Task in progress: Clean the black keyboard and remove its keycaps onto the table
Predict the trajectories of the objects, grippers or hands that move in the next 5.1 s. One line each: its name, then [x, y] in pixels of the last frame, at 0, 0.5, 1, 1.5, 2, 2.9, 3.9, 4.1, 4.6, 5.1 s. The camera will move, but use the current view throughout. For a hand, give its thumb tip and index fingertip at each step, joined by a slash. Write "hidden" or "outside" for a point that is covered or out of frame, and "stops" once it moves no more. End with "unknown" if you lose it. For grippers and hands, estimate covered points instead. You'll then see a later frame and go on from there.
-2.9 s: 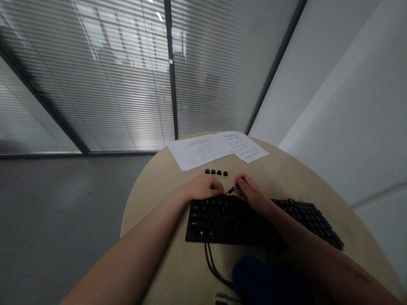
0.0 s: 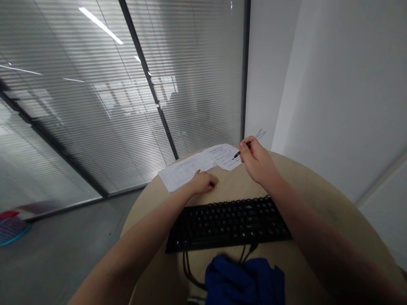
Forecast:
black keycap puller with wire loops: [247, 146] [245, 148] [216, 189] [217, 195] [221, 190] hidden [242, 173] [242, 174] [242, 173] [233, 171]
black keycap: hidden hidden hidden [212, 207] [214, 198] [204, 196] [218, 183] stops
left hand: [211, 188]/[215, 188] [211, 184]/[214, 175] [205, 203]/[208, 206] [206, 204]/[210, 208] [206, 203]/[209, 203] [202, 200]/[208, 193] [216, 185]/[221, 180] [215, 186]/[220, 181] [216, 186]/[220, 181] [205, 200]/[208, 202]
right hand: [240, 143]/[241, 149] [237, 147]/[239, 152] [211, 189]/[215, 194] [212, 198]/[215, 201] [217, 189]/[220, 194] unknown

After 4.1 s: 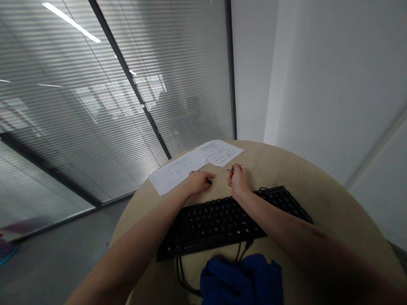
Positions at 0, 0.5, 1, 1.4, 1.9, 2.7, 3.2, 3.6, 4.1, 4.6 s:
black keycap puller with wire loops: [233, 169] [233, 169] [223, 168] [213, 190] [213, 196] [212, 190] [212, 185] [234, 148] [249, 138] [248, 137]
black keycap: hidden hidden hidden hidden [208, 206] [202, 200] [200, 198] [187, 192] [214, 176] [215, 179]
left hand: [208, 185]/[213, 179] [208, 185]/[212, 179] [198, 201]/[201, 202] [201, 204]/[203, 208] [202, 204]/[204, 207] [203, 204]/[206, 198] [198, 202]/[200, 200] [190, 194]/[197, 191] [212, 180]/[219, 176] [214, 182]/[219, 180]
right hand: [234, 165]/[234, 168] [233, 165]/[233, 168] [221, 164]/[223, 169] [206, 188]/[213, 192] [208, 201]/[212, 203] [208, 189]/[212, 193] [207, 187]/[211, 190] [226, 152]/[230, 155] [239, 140]/[242, 146] [239, 140]/[240, 144]

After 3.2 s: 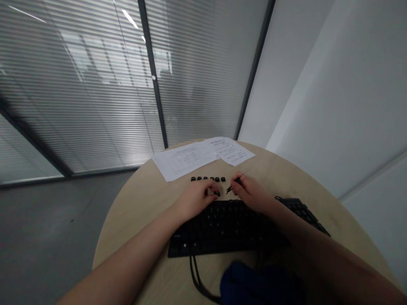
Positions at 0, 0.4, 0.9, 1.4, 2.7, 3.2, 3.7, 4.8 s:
black keycap puller with wire loops: [236, 182] [280, 149] [302, 142] [301, 141] [246, 183] [246, 186] [239, 190] [238, 191]
black keycap: [217, 192] [206, 183] [230, 173] [228, 176] stops
left hand: [214, 197]/[216, 194] [208, 186]/[214, 185] [226, 177]/[232, 174] [226, 179]/[230, 178] [225, 201]/[228, 200] [218, 203]/[227, 206] [217, 205]/[228, 208] [221, 204]/[226, 209]
right hand: [231, 183]/[232, 187] [271, 150]/[273, 155] [292, 142]/[292, 148] [293, 141]/[288, 147] [240, 179]/[243, 184] [242, 179]/[245, 185] [233, 184]/[237, 192] [233, 188]/[236, 194]

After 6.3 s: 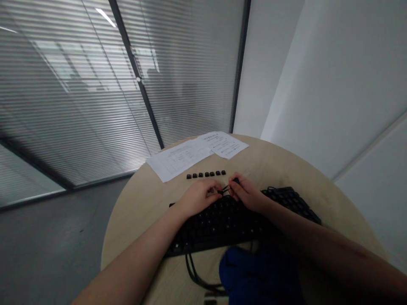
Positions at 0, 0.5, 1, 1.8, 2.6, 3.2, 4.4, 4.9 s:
black keycap puller with wire loops: [233, 182] [269, 142] [296, 126] [291, 130] [236, 182] [237, 188] [237, 182] [245, 168]
black keycap: [220, 191] [212, 177] [229, 169] stops
black keycap: hidden hidden hidden hidden hidden [231, 197] [226, 192] [235, 178]
left hand: [219, 196]/[221, 194] [214, 178]/[220, 176] [229, 171]/[233, 170] [224, 166]/[227, 159] [210, 197]/[213, 199] [209, 199]/[211, 201] [220, 194]/[222, 188] [235, 183]/[230, 182]
right hand: [228, 183]/[230, 186] [264, 137]/[261, 145] [293, 118]/[286, 128] [286, 125]/[280, 133] [230, 181]/[233, 186] [231, 193]/[232, 195] [232, 180]/[233, 184] [240, 165]/[241, 171]

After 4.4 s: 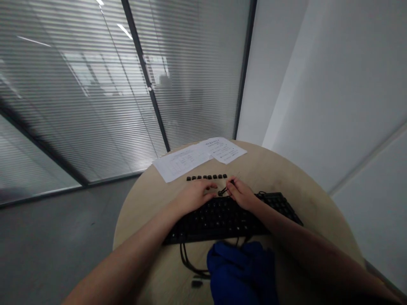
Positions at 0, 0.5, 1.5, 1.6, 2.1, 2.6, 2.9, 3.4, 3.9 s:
black keycap puller with wire loops: [230, 185] [236, 173] [272, 145] [272, 145] [270, 146] [242, 170] [237, 183] [237, 185] [239, 189]
black keycap: [220, 193] [227, 181] [230, 173] stops
left hand: [214, 194]/[217, 190] [227, 185]/[224, 184] [229, 176]/[231, 175] [228, 176]/[230, 175] [231, 170]/[231, 165] [207, 192]/[208, 194] [208, 198]/[210, 200] stops
right hand: [226, 183]/[227, 187] [232, 170]/[234, 175] [267, 141]/[266, 148] [268, 140]/[267, 148] [265, 142]/[265, 150] [238, 167]/[241, 173] [233, 179]/[235, 186] [234, 182]/[236, 190] [233, 192]/[234, 194]

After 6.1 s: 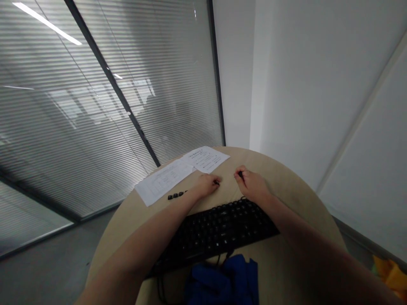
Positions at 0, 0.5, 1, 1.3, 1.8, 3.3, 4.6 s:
black keycap puller with wire loops: [240, 174] [241, 174] [242, 175] [227, 188] [221, 199] [220, 195] [241, 174]
black keycap: hidden hidden hidden hidden [215, 211] [209, 202] [223, 181]
left hand: [217, 186]/[220, 183] [216, 187]/[219, 184] [194, 183]/[197, 175] [180, 211]/[181, 217] [183, 217]/[188, 219] [201, 208]/[205, 203] [222, 184]/[226, 181]
right hand: [235, 175]/[235, 176] [236, 174]/[236, 175] [237, 175]/[238, 176] [223, 183]/[227, 189] [216, 197]/[221, 202] [216, 195]/[218, 197] [237, 174]/[235, 175]

